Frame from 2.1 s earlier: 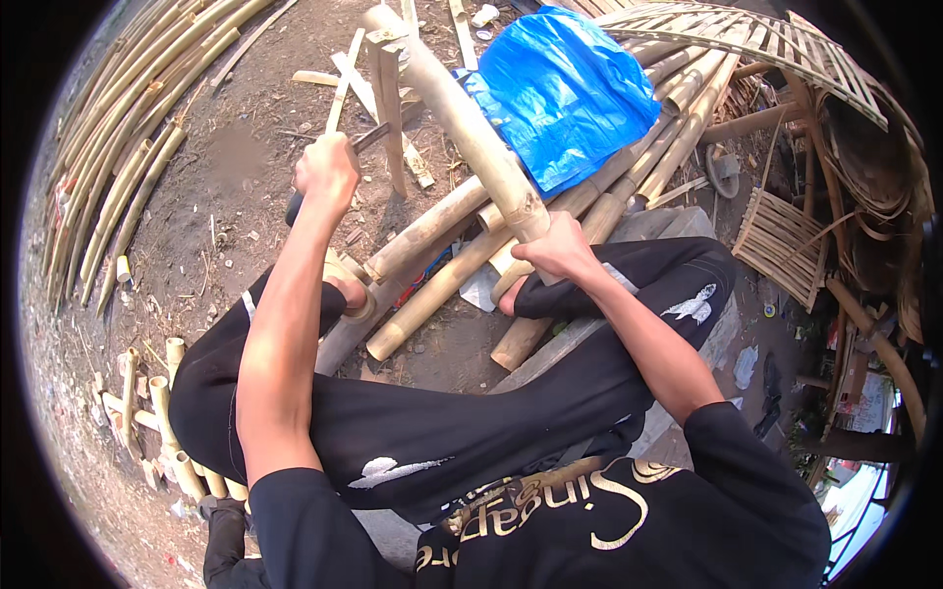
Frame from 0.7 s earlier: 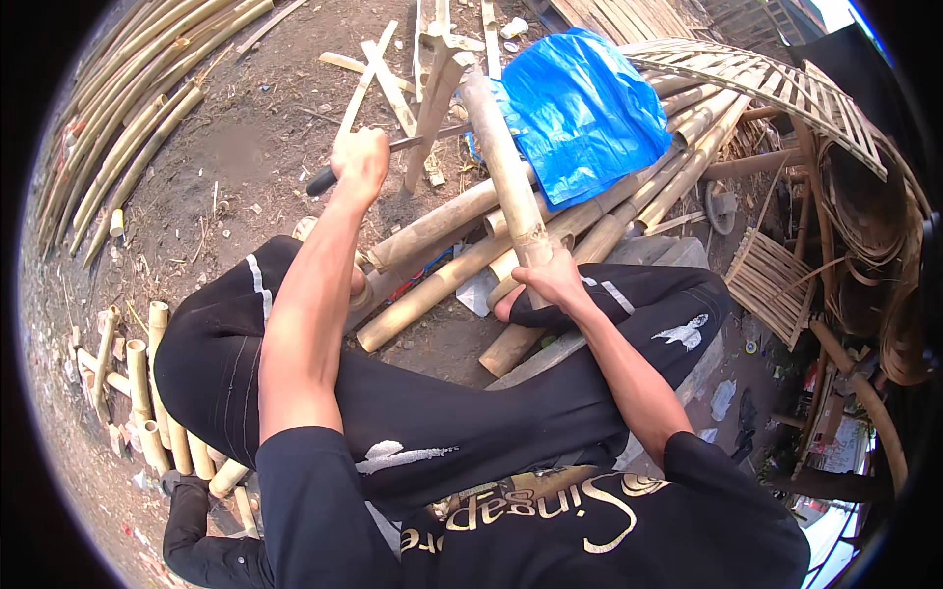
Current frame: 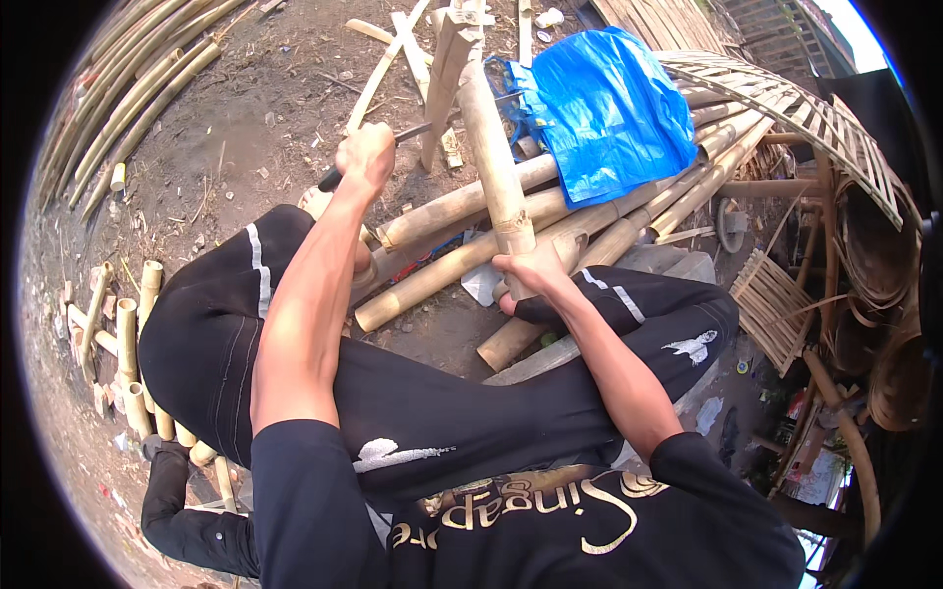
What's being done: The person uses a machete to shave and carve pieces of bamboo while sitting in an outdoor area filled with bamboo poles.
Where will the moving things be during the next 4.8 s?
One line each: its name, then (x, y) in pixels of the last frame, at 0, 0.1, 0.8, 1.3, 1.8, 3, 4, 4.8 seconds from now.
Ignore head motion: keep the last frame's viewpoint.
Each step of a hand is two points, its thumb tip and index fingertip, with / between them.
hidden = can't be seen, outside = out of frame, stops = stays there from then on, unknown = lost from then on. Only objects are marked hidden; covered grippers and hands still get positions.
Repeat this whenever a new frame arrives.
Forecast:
machete with black handle: (415, 131) (429, 136) (407, 145) (418, 135) (422, 147) (419, 165) (416, 165) (421, 170)
round bamboo pole mallet: (491, 155) (504, 132) (503, 154) (524, 106) (617, 89) (523, 107) (485, 175) (527, 190)
narrow split bamboo piece with nodes: (441, 85) (445, 87) (402, 52) (378, 30) (425, 25) (346, 135) (433, 54) (412, 83)
thin bamboo strip: (449, 91) (471, 108) (445, 102) (443, 94) (462, 107) (354, 192) (478, 112) (498, 133)
left hand: (376, 152)/(375, 154) (388, 156)/(389, 158) (373, 167)/(371, 166) (371, 156)/(371, 160) (376, 173)/(374, 173) (373, 191)/(369, 184) (389, 175)/(388, 178) (396, 180)/(397, 184)
right hand: (500, 253)/(510, 248) (511, 250)/(519, 247) (519, 258)/(528, 254) (510, 236)/(523, 230) (538, 203)/(543, 204) (522, 225)/(533, 220) (522, 254)/(546, 251) (588, 276)/(610, 268)

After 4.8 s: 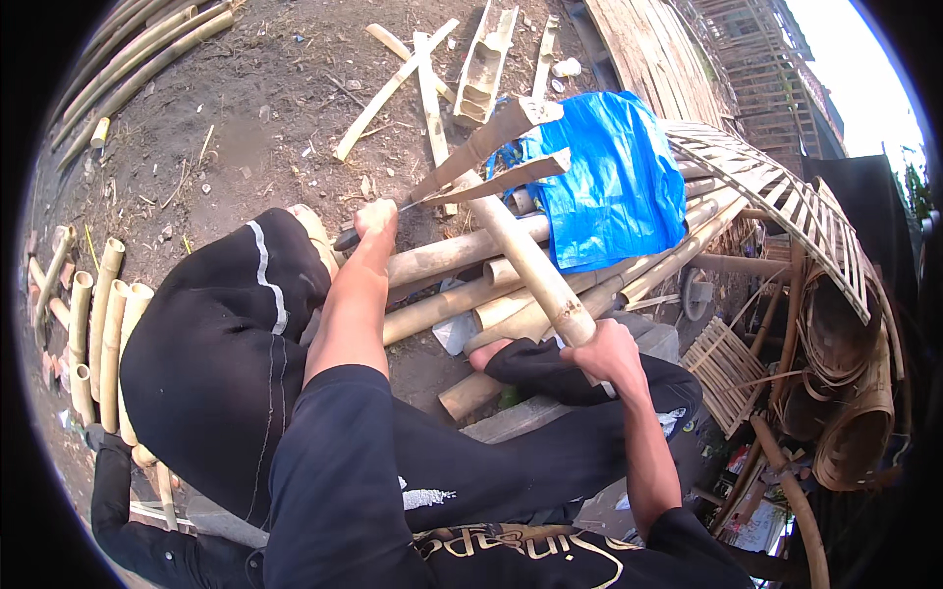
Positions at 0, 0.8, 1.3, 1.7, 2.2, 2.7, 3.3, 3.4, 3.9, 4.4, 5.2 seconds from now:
machete with black handle: (413, 205) (408, 207) (430, 198) (430, 198) (427, 189) (412, 200) (430, 188) (402, 193) (462, 162) (304, 121) (364, 92)
round bamboo pole mallet: (526, 258) (492, 269) (818, 286) (542, 206) (434, 191) stops
narrow split bamboo piece with nodes: (471, 152) (452, 132) (362, 156) (329, 217) (306, 199) (417, 120) (320, 159) stops
thin bamboo strip: (498, 183) (477, 170) (385, 185) (344, 242) (312, 236) (461, 153) (540, 186) (553, 170) (587, 60) (353, 49) (353, 49)
left hand: (385, 210)/(385, 214) (380, 215)/(381, 220) (391, 213)/(389, 216) (389, 214)/(387, 210) (389, 211)/(387, 204) (395, 213)/(393, 206) (383, 220)/(378, 209) (370, 218)/(365, 210) (444, 203)/(430, 210) (292, 167)/(281, 180) (348, 148)/(332, 158)
right hand: (571, 352)/(592, 344) (535, 379)/(554, 365) (676, 399)/(703, 373) (539, 340)/(558, 325) (308, 296)/(345, 191) (493, 119)/(531, 111) (673, 162)/(683, 166) (727, 158)/(730, 163) (753, 144)/(740, 140) (377, 187)/(399, 182) (764, 315)/(780, 233)

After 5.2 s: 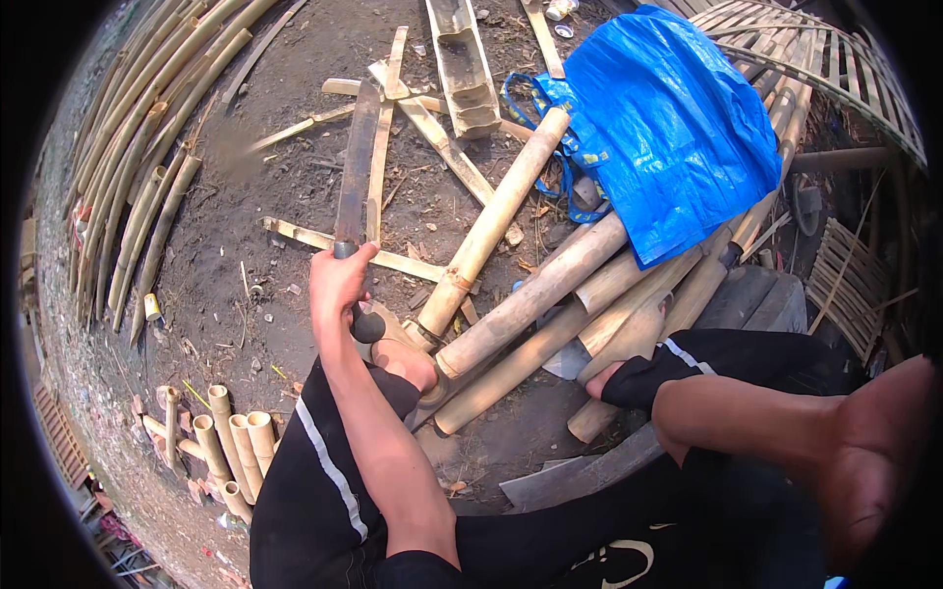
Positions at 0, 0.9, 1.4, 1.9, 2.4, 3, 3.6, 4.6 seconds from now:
machete with black handle: (355, 177) (388, 169) (403, 170) (409, 170) (358, 18) hidden (685, 22) (759, 159)
wide half-split bamboo section: (461, 62) (461, 62) (461, 62) (461, 62) (564, 51) (706, 177) (707, 208) (730, 198)
left hand: (373, 245)/(363, 263) (401, 240)/(387, 260) (414, 242)/(403, 269) (428, 240)/(419, 271) (390, 99)/(355, 172) (800, 68)/outside (579, 202)/(441, 278) (702, 279)/(634, 312)

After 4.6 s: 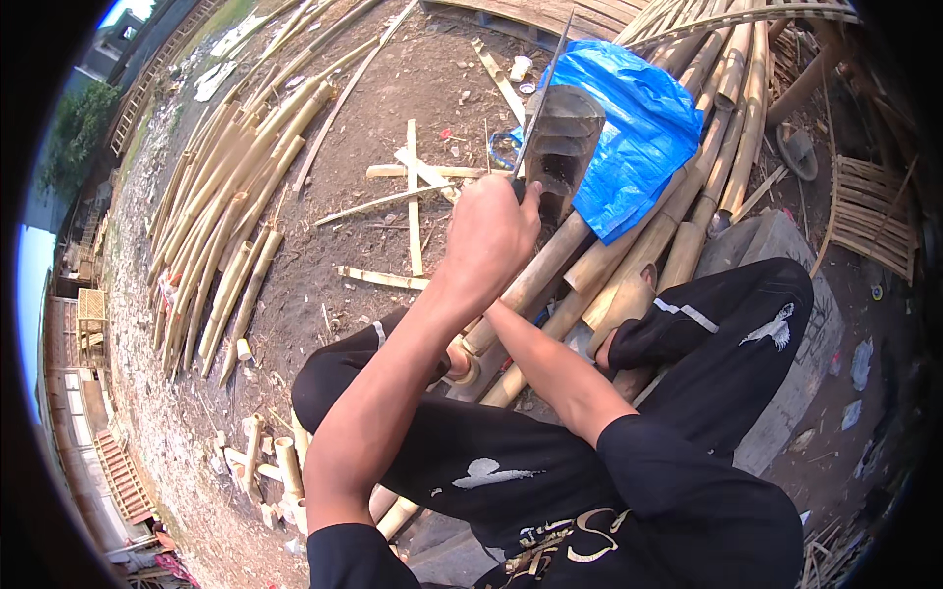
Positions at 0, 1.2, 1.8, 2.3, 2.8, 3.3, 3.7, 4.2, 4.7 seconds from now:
machete with black handle: (536, 118) (550, 98) (556, 106) (547, 125) (569, 122) (545, 125) (548, 104) (569, 80) (553, 95)
round bamboo pole mallet: hidden (587, 313) (772, 373) (814, 198) hidden hidden (707, 43) (688, 40) hidden
wide half-split bamboo section: (560, 147) (571, 152) (570, 159) (567, 166) (578, 155) (567, 160) (564, 152) (574, 139) (571, 148)
left hand: (535, 191)/(508, 223) (531, 164)/(497, 189) (540, 181)/(511, 194) (542, 209)/(518, 221) (572, 223)/(559, 230) (536, 228)/(522, 227) (507, 187)/(494, 179) (510, 154)/(503, 151) (502, 149)/(494, 146)
right hand: (468, 287)/(482, 285) (522, 354)/(517, 354) (758, 514)/(732, 458) (753, 443)/(797, 354) (806, 180)/(820, 164) unknown

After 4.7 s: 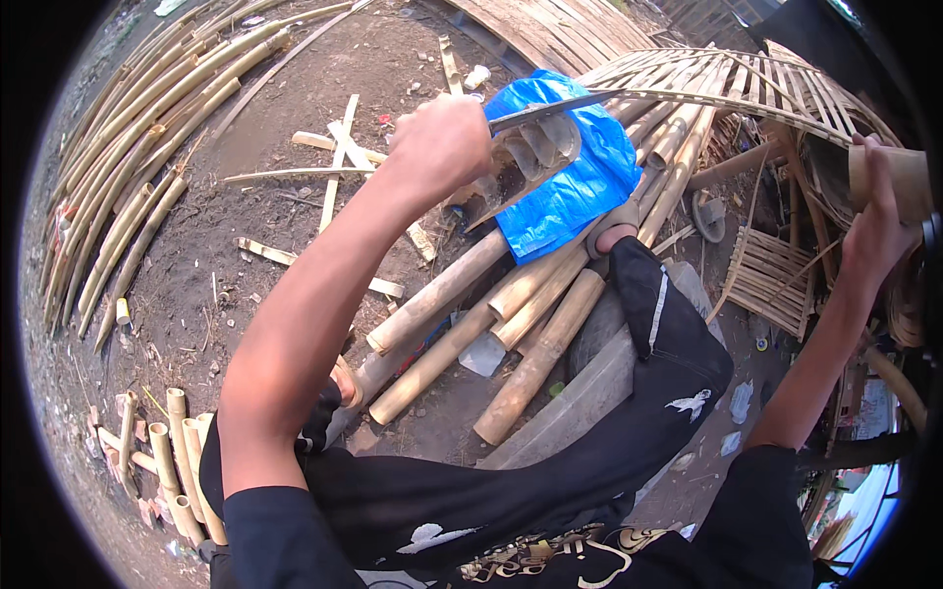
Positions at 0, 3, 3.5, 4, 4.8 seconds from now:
machete with black handle: (533, 113) (462, 146) (463, 164) (413, 149) (381, 152)
round bamboo pole mallet: (899, 184) hidden (596, 162) (761, 193) (741, 223)
wide half-split bamboo section: (523, 165) (481, 170) (488, 150) (437, 150) (397, 150)
left hand: (467, 148)/(454, 143) (401, 193)/(393, 186) (411, 205)/(405, 197) (368, 184)/(357, 190) (328, 197)/(320, 203)

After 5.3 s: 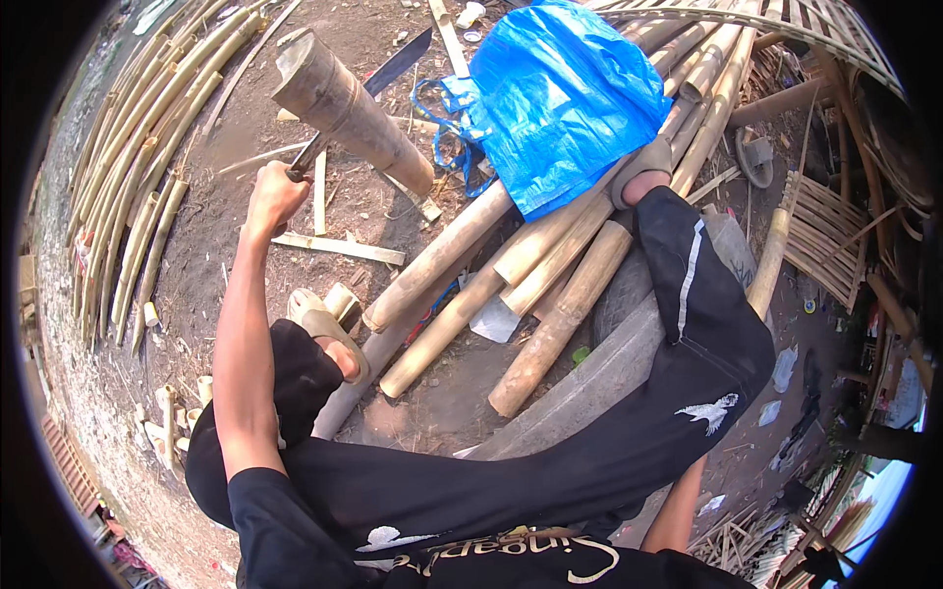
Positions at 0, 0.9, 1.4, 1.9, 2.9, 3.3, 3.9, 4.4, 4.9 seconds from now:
machete with black handle: (342, 115) (359, 101) (369, 97) (370, 100) (384, 91) (376, 98) (365, 108) (366, 115) (384, 110)
round bamboo pole mallet: (766, 272) (701, 275) (701, 275) (701, 275) (701, 275) (701, 275) (701, 275) (701, 275) hidden
wide half-split bamboo section: (351, 118) (359, 105) (368, 101) (370, 104) (383, 97) (389, 97) (389, 103) (385, 82) (406, 98)
blue plastic tote bag: (563, 103) (563, 103) (568, 98) (654, 65) (648, 69) (642, 91) (622, 118) (545, 158) (575, 186)
left hand: (305, 179)/(297, 187) (310, 165)/(298, 174) (317, 166)/(306, 173) (319, 172)/(307, 176) (324, 169)/(311, 168) (322, 160)/(316, 160) (328, 161)/(319, 153) (326, 169)/(314, 168) (340, 170)/(330, 170)
right hand: (715, 404)/(721, 396) (655, 133)/(646, 117) (650, 120)/(640, 110) (805, 41)/(802, 21) (717, 112)/(713, 103) (728, 184)/(721, 171) (774, 202)/(783, 194) (735, 227)/(730, 201) (710, 263)/(692, 260)

